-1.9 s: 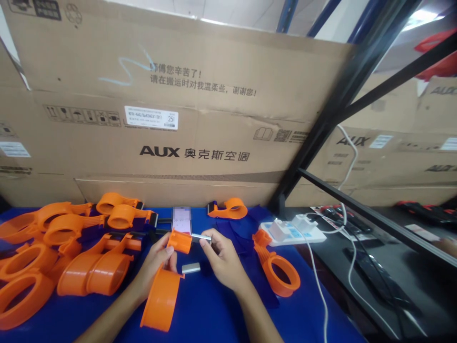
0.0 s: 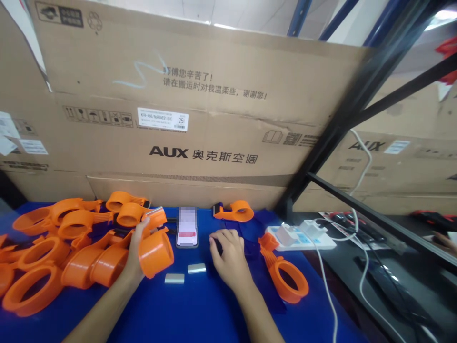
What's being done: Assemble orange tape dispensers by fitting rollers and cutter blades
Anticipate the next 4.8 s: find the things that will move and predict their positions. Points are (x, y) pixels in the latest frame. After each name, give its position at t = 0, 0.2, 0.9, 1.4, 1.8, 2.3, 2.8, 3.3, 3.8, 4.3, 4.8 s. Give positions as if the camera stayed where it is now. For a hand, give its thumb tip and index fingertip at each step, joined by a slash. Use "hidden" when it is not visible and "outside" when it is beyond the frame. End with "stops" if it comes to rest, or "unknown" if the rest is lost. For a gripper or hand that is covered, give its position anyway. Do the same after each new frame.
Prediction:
orange tape dispenser: hidden hidden (156, 269) (174, 276) (178, 279) (181, 275) (174, 283) (175, 283) (174, 275) stops
silver cutter blade: hidden hidden (163, 216) (174, 222) (177, 227) (172, 229) (177, 230) (178, 232) (170, 226) (170, 226) (168, 224)
black roller piece: hidden hidden hidden (195, 215) (178, 230) (175, 233) (176, 236) (178, 237) (171, 230) (171, 230) (169, 228)
right hand: (211, 240)/(208, 239) (192, 252)/(183, 240) (165, 243)/(168, 246) (202, 221)/(199, 214) (188, 230)/(185, 228) (187, 236)/(178, 231) (216, 231)/(218, 229) (210, 234)/(209, 232) (183, 233)/(186, 227) (185, 231)/(185, 230) (185, 233)/(186, 216)

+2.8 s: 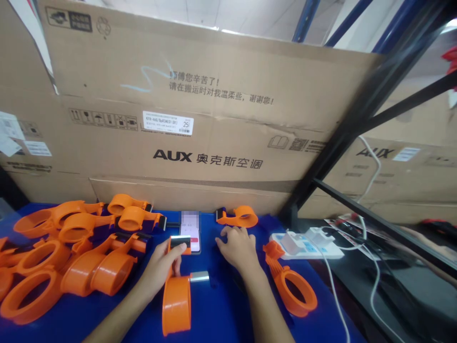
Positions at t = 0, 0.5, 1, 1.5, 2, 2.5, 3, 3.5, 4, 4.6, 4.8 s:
orange tape dispenser: (176, 293) (178, 293) (177, 285) (177, 287) (175, 286) (173, 286) (176, 283) (173, 289) (169, 296) (169, 303) (179, 292)
silver cutter blade: (180, 237) (181, 239) (173, 233) (174, 233) (171, 230) (170, 230) (169, 230) (174, 233) (176, 238) hidden hidden
black roller piece: (180, 243) (181, 244) (174, 237) (175, 238) (173, 235) (171, 234) (170, 235) (174, 238) (176, 243) (181, 251) hidden
dark blue plastic clip: hidden hidden (189, 235) (186, 237) (186, 234) (183, 234) (184, 236) (185, 241) (187, 247) (193, 247) (190, 245)
left hand: (185, 242)/(179, 258) (186, 243)/(180, 257) (179, 236)/(177, 253) (180, 238)/(176, 254) (177, 234)/(175, 255) (175, 233)/(174, 256) (177, 238)/(174, 248) (178, 243)/(173, 253) (179, 250)/(176, 254) (188, 272)/(191, 238) (188, 266)/(192, 231)
right hand: (219, 237)/(222, 235) (213, 240)/(213, 239) (187, 240)/(190, 233) (189, 238)/(188, 237) (189, 241)/(191, 222) (186, 242)/(184, 221) (187, 241)/(183, 233) (187, 247)/(193, 251) (187, 255)/(194, 257) (190, 251)/(181, 233) (193, 240)/(194, 228)

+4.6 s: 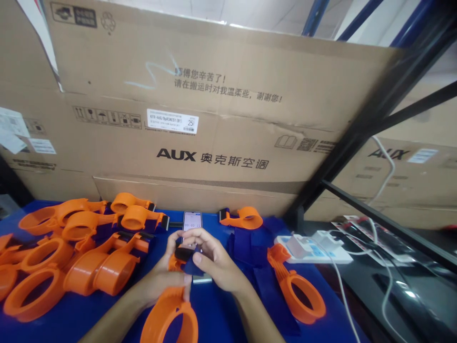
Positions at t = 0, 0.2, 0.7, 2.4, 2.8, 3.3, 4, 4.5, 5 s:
orange tape dispenser: (171, 307) (183, 295) (184, 294) (180, 271) (184, 270) (186, 263) (166, 244) (167, 242) (183, 281)
black roller piece: (185, 253) hidden hidden hidden hidden hidden hidden hidden (192, 234)
dark blue plastic clip: (196, 249) (194, 247) (191, 245) (179, 233) (182, 235) (180, 240) hidden hidden hidden
left hand: (191, 274)/(194, 239) (191, 268)/(195, 232) (194, 251)/(196, 239) unknown
right hand: (194, 254)/(185, 234) (196, 242)/(198, 229) (191, 245)/(197, 238) (191, 241)/(189, 221) (188, 244)/(188, 225) (187, 249)/(189, 223) (173, 270)/(180, 234) (179, 264)/(185, 229) (212, 234)/(205, 249)

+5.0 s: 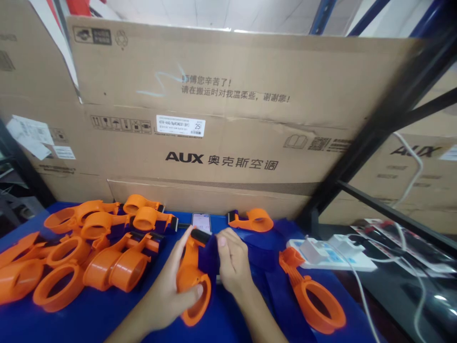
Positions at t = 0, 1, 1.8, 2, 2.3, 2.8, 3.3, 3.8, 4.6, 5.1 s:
orange tape dispenser: (193, 281) (141, 283) (143, 274) (144, 273) (136, 280) stops
orange tape dispenser: (313, 294) (313, 294) (303, 284) (309, 283) (255, 273) (189, 249) (187, 259) (193, 265) (194, 265) (195, 287)
silver cutter blade: (213, 281) (213, 281) (213, 281) (213, 281) (213, 281) (213, 281) (210, 270) (210, 265) (212, 268) (224, 239)
black roller piece: (201, 235) (167, 261) (167, 250) stops
left hand: (197, 282)/(189, 230) (142, 291)/(148, 275) (146, 279)/(152, 262) (150, 302)/(164, 293) (210, 286)/(211, 251) (187, 236)/(189, 233) (185, 239)/(185, 238) (191, 243)/(190, 236) (193, 243)/(192, 235) (195, 244)/(193, 251)
right hand: (221, 235)/(214, 251) (252, 228)/(249, 228) (304, 289)/(306, 273) (308, 289)/(310, 272) (270, 276)/(263, 254) (214, 247)/(210, 254) (216, 270)/(213, 272) (209, 269)/(215, 272) (214, 277)/(219, 275) (229, 243)/(227, 242)

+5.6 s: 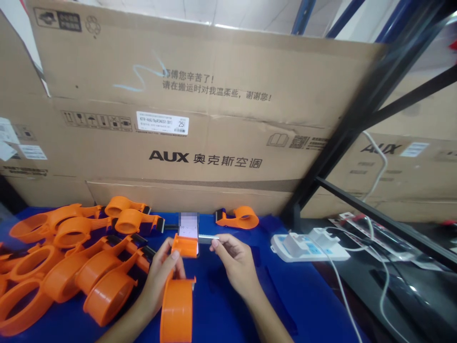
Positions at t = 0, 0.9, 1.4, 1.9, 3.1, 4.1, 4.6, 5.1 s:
orange tape dispenser: (178, 297) (181, 300) (182, 299) (186, 298) (172, 289) (180, 298) (184, 303) (185, 305)
silver cutter blade: (208, 238) (208, 243) (207, 244) (194, 239) (180, 231) (185, 238) (187, 242) (189, 244)
left hand: (180, 247)/(181, 254) (183, 252)/(185, 249) (185, 252)/(187, 243) (186, 249)/(188, 248) (175, 239)/(173, 249) unknown
right hand: (213, 238)/(212, 244) (213, 244)/(219, 256) (213, 244)/(218, 256) (210, 245)/(207, 243) (212, 282)/(209, 278) (186, 276)/(184, 278) (201, 258)/(195, 238) (204, 263)/(193, 237)

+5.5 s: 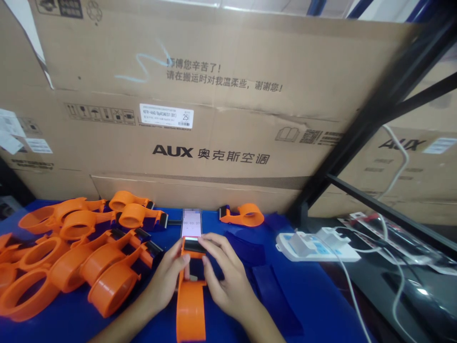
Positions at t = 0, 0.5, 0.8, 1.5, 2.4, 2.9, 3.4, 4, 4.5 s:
orange tape dispenser: (190, 298) (180, 290) (181, 291) (183, 293) (185, 294) (182, 295) (183, 294) (192, 293) (191, 294)
silver cutter blade: (192, 238) (183, 234) (185, 235) stops
black roller piece: (194, 246) (183, 239) (185, 241) stops
left hand: (191, 251)/(194, 249) (184, 239)/(179, 254) (185, 241)/(179, 255) (187, 244)/(183, 255) (185, 241)/(183, 264) (183, 240)/(181, 265) (184, 240)/(185, 249) (193, 250)/(190, 242) (193, 247)/(189, 251)
right hand: (208, 258)/(198, 238) (222, 266)/(214, 257) (222, 276)/(219, 271) (208, 266)/(204, 264) (203, 254)/(206, 253) (198, 257)/(204, 254) (198, 255)/(202, 256) (197, 256)/(196, 239) (205, 252)/(204, 229)

